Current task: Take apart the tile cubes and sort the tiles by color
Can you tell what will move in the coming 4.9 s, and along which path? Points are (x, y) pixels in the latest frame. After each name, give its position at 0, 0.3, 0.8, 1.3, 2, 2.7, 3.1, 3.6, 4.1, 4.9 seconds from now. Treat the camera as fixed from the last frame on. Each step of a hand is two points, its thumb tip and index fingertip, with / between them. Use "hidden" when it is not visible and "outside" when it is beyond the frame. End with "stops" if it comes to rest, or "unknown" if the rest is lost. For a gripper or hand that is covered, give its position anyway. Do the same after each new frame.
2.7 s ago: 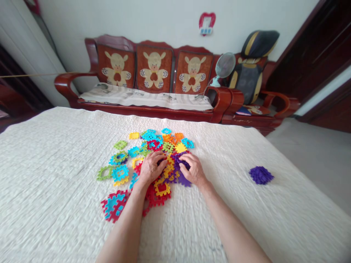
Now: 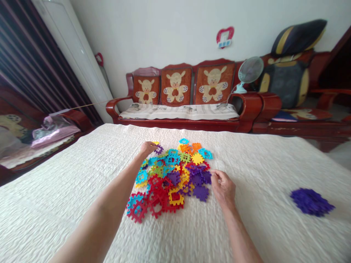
purple lattice tile: (159, 149) (166, 155) hidden hidden (173, 148) (144, 163) (143, 163) (144, 154) (162, 162) (184, 167)
left hand: (160, 147)/(159, 149) (161, 147)/(161, 152) (165, 156)/(165, 158) (164, 152)/(162, 155) (172, 149)/(173, 151) (143, 163)/(145, 161) (145, 163)/(143, 156) (146, 158)/(146, 154) (162, 166)/(166, 163) (160, 168)/(166, 164)
right hand: (214, 174)/(210, 171) (224, 171)/(223, 169) (224, 170)/(223, 168) (223, 170)/(222, 168) (222, 171)/(222, 168) (221, 170)/(221, 167) (221, 170)/(220, 168) (221, 170)/(220, 168) (219, 169)/(218, 168) (185, 166)/(180, 164)

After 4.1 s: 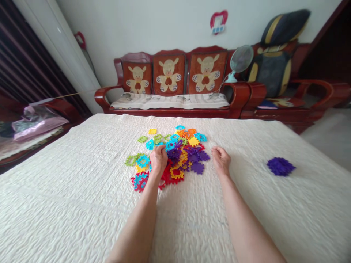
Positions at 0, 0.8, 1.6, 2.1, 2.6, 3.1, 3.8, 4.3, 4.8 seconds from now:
purple lattice tile: (162, 145) (181, 148) (214, 173) (216, 173) (215, 173) (259, 155) (285, 162) (283, 164) hidden
left hand: (162, 149)/(165, 146) (160, 151)/(165, 148) (171, 159)/(172, 152) (174, 163)/(174, 154) stops
right hand: (213, 148)/(212, 148) (183, 148)/(178, 146) (213, 178)/(222, 166) (213, 177)/(219, 169) (214, 178)/(218, 169) (259, 165)/(267, 157) (287, 166)/(297, 163) (285, 166)/(296, 162) (248, 164)/(248, 156)

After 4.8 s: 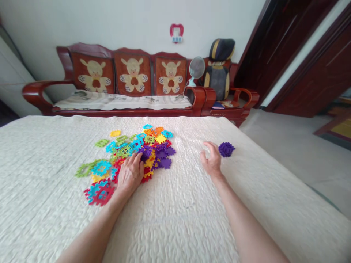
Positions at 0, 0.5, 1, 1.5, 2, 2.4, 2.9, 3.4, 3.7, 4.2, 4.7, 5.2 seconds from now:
purple frame tile: hidden hidden (157, 155) (179, 146) (182, 156) (183, 156) (212, 139) (234, 144) (231, 146) (228, 147) hidden hidden
left hand: (142, 161)/(142, 153) (142, 162)/(144, 153) (143, 162)/(148, 153) (144, 163)/(149, 154) (144, 163)/(149, 154) (145, 162)/(149, 154) (146, 163)/(148, 154) (146, 163)/(148, 155) (146, 163)/(147, 155) (146, 163)/(147, 154) (145, 162)/(148, 154) (138, 152)/(142, 153)
right hand: (204, 151)/(204, 145) (165, 162)/(159, 155) (156, 159)/(155, 149) (182, 149)/(182, 144) (180, 161)/(182, 148) (182, 160)/(183, 151) (211, 146)/(217, 139) (233, 148)/(240, 143) (230, 148)/(237, 143) (230, 148)/(237, 143) (200, 157)/(198, 148) (180, 175)/(177, 168)

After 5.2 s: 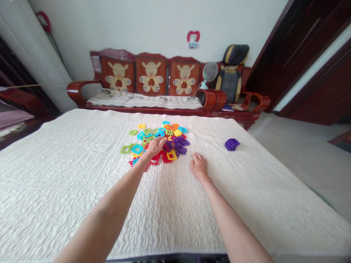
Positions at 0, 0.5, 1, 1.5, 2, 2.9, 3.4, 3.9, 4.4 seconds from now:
purple lattice tile: hidden hidden (178, 148) (184, 145) (193, 150) (197, 146) (223, 138) (236, 142) (234, 143)
left hand: (164, 140)/(165, 141) (158, 158)/(160, 154) (162, 158)/(163, 153) (161, 158)/(163, 153) (161, 157)/(163, 153) (177, 155)/(178, 151) stops
right hand: (193, 161)/(190, 156) (187, 159)/(183, 154) (178, 151)/(177, 144) (186, 147)/(184, 142) (193, 151)/(200, 144) (196, 149)/(199, 143) (221, 142)/(226, 136) (236, 143)/(242, 139) (233, 143)/(241, 139)

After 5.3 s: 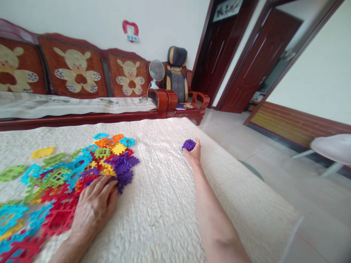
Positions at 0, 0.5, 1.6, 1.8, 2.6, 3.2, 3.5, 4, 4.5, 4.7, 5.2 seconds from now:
purple cutout tile: hidden hidden (77, 178) (77, 178) (77, 178) (79, 176) (84, 172) (142, 176) (146, 181) (144, 181) (149, 175)
left hand: (115, 191)/(117, 182) (115, 190)/(117, 182) (111, 187)/(116, 181) (102, 184)/(108, 176) (37, 207)/(53, 197) (40, 205)/(61, 194) (41, 204)/(60, 194) (38, 202)/(58, 192) (89, 202)/(97, 189) (90, 200)/(97, 189) (90, 201)/(95, 191)
right hand: (185, 148)/(195, 138) (183, 147)/(196, 138) (122, 176)/(117, 171) (123, 177)/(118, 173) (122, 176)/(119, 174) (86, 175)/(90, 168) (82, 173)/(85, 167) (143, 170)/(144, 165) (144, 188)/(148, 175) (144, 188)/(147, 176) (152, 182)/(157, 169)

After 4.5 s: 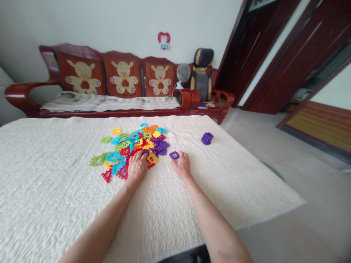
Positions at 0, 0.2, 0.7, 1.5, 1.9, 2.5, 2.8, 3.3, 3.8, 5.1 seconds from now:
purple cutout tile: (174, 156) (174, 155) (178, 151) (209, 135) (208, 134) hidden hidden hidden hidden hidden
left hand: (144, 159)/(147, 155) (145, 159)/(146, 155) (145, 160)/(145, 156) (145, 160)/(144, 156) (144, 160)/(144, 156) (145, 159)/(147, 157) (144, 160)/(147, 156) (140, 168)/(146, 163) (136, 157)/(138, 154) (134, 149)/(137, 148)
right hand: (173, 160)/(176, 152) (174, 160)/(176, 153) (179, 156)/(183, 148) (209, 137)/(213, 133) (208, 139)/(211, 133) (170, 158)/(169, 154) stops

